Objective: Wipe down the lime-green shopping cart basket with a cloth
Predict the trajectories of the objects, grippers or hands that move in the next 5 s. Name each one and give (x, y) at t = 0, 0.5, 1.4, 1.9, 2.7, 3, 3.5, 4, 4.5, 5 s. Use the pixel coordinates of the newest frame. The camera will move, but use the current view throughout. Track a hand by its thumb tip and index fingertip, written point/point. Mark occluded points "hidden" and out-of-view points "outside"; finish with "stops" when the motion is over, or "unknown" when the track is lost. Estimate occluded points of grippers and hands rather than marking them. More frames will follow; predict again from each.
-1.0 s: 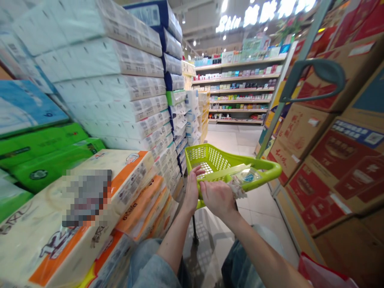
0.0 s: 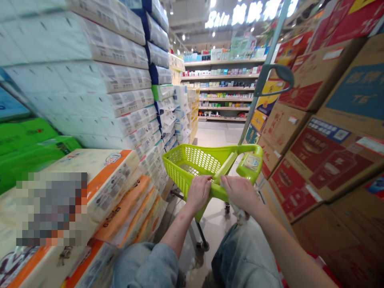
lime-green shopping cart: (204, 168) (203, 170) (209, 169) (213, 166) (214, 161) (213, 161) (211, 163) (207, 167) (208, 170) (210, 169)
patterned cleaning cloth: (246, 210) (244, 203) (237, 199) (241, 195) (231, 165) (226, 177) (237, 156) (236, 162) (236, 172) (227, 170)
left hand: (211, 182)/(216, 179) (201, 175)/(209, 170) (228, 195)/(230, 188) (239, 186)/(241, 178) (231, 173)/(228, 167) (232, 168)/(231, 157) (240, 159)/(241, 151) (240, 162)/(237, 154) (240, 172)/(238, 161) (219, 173)/(228, 164)
right hand: (223, 176)/(225, 186) (218, 179)/(218, 183) (222, 171)/(222, 182) unknown

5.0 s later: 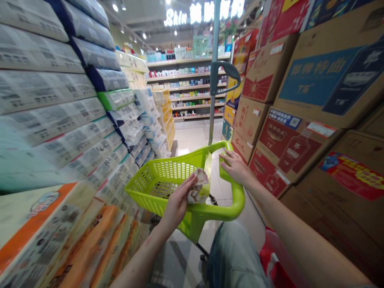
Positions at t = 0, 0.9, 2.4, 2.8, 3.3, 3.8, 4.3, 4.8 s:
lime-green shopping cart: (183, 182) (182, 185) (183, 182) (184, 181) (186, 181) (187, 180) (188, 183) (192, 184)
patterned cleaning cloth: (197, 185) (197, 206) (184, 204) (185, 202) (186, 200) (168, 196) (165, 198) (173, 212)
left hand: (189, 191)/(198, 178) (217, 218)/(222, 200) (177, 208)/(183, 195) (179, 203)/(185, 191) (181, 203)/(184, 194) (164, 200)/(166, 195) (165, 203)/(165, 194) (151, 204)/(153, 207)
right hand: (222, 162)/(219, 155) (223, 162)/(220, 155) (220, 160)/(218, 154) (220, 158)/(218, 152) (221, 154)/(218, 149) (222, 150)/(218, 145) (167, 207)/(163, 191) (180, 206)/(176, 202)

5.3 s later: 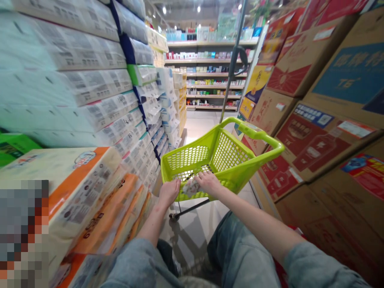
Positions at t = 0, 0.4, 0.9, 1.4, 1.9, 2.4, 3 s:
patterned cleaning cloth: (191, 186) (239, 171) (234, 172) (243, 174) (248, 174) (223, 183) (215, 186)
left hand: (180, 181)/(179, 186) (181, 181)/(179, 187) (202, 179)/(196, 184) (203, 181)/(196, 187) (209, 183)/(201, 189) (210, 180)/(206, 186) (209, 177)/(207, 185)
right hand: (199, 181)/(198, 180) (245, 165)/(240, 163) (239, 167)/(236, 164) (251, 168)/(241, 162) (255, 172)/(252, 169) (229, 184)/(223, 180) (217, 187)/(212, 182)

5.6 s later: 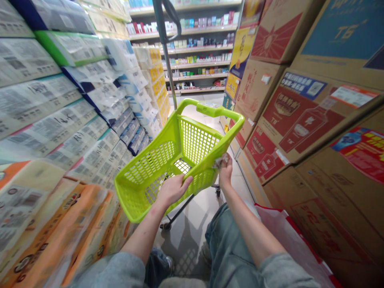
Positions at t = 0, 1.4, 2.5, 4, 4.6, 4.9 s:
lime-green shopping cart: (177, 162) (174, 166) (168, 171) (168, 172) (169, 174) (172, 171)
patterned cleaning cloth: (220, 162) (175, 197) (201, 170) (200, 162) (186, 176) (169, 214)
left hand: (191, 178)/(185, 185) (165, 190)/(171, 201) (170, 199)/(174, 205) (152, 195)/(165, 188) (140, 197)/(149, 188) (144, 202)/(154, 191)
right hand: (224, 159)/(225, 154) (173, 204)/(175, 206) (204, 161)/(205, 160) (187, 173)/(187, 175) (185, 177)/(192, 179) (164, 211)/(172, 213)

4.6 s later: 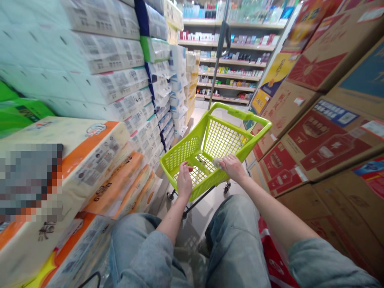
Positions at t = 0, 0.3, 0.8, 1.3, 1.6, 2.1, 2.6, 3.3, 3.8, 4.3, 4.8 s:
lime-green shopping cart: (208, 155) (211, 153) (213, 154) (212, 151) (212, 150) (209, 151) (205, 150) (203, 146) (203, 145) (201, 144) (199, 144)
patterned cleaning cloth: (218, 162) (202, 186) (204, 185) (203, 189) (202, 184) (207, 180) (213, 176) (240, 170) (228, 177) (220, 185) (215, 184)
left hand: (185, 166)/(189, 163) (189, 170)/(194, 165) (187, 169)/(184, 175) (190, 169)/(186, 175) (192, 170)/(188, 176) (200, 175)/(197, 179) (213, 176)/(207, 182) (214, 172)/(206, 180) (215, 172)/(205, 180) (215, 171)/(205, 179) (214, 170)/(207, 177)
right hand: (218, 163)/(221, 166) (200, 182)/(203, 187) (206, 180)/(210, 187) (199, 189)/(202, 191) (201, 180)/(205, 186) (207, 176)/(211, 183) (214, 170)/(218, 178) (248, 170)/(241, 169) (227, 181)/(223, 180) (223, 184)/(220, 184) (213, 184)/(212, 186)

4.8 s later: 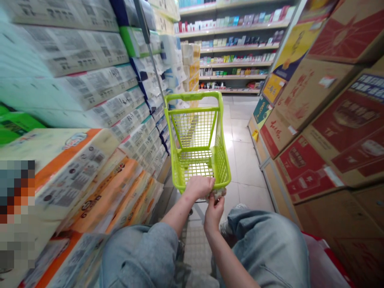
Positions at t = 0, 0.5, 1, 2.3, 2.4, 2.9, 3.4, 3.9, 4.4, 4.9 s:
patterned cleaning cloth: (217, 194) (217, 193) (208, 196) (203, 198) (206, 199) (212, 199) (215, 197) (224, 195) (217, 195) (205, 197)
left hand: (215, 178)/(209, 185) (217, 178)/(213, 180) (204, 179)/(197, 185) (206, 180)/(199, 187) (205, 180)/(199, 188) (207, 182)/(202, 187) (209, 184)/(205, 188) (208, 185)/(208, 186) (196, 179)/(195, 182) (200, 179)/(196, 183)
right hand: (214, 194)/(215, 195) (216, 194)/(217, 188) (208, 198)/(208, 192) (201, 202)/(200, 197) (207, 202)/(206, 195) (216, 200)/(213, 192) (218, 198)/(215, 192) (227, 198)/(224, 193) (220, 196)/(218, 190) (208, 201)/(205, 196)

